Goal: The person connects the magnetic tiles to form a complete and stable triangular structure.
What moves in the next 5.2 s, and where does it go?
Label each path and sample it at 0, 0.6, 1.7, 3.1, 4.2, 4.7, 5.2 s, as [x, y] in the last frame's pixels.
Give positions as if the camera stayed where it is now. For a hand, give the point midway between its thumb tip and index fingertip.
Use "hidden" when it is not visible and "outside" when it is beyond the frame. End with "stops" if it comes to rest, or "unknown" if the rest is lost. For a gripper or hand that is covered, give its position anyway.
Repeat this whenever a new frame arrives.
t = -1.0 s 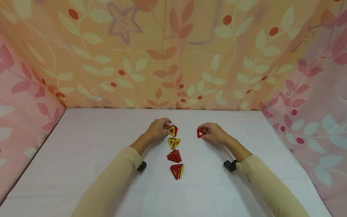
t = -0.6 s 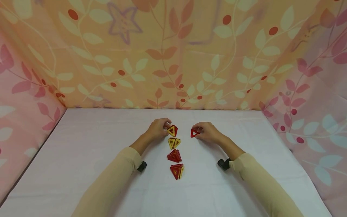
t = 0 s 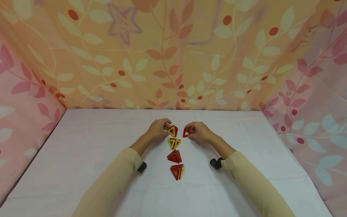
red triangular magnetic tile: [186, 133] [183, 132] [180, 132] [178, 130] stops
right hand: [186, 133] [182, 133] [180, 132] [177, 129] [174, 129] stops

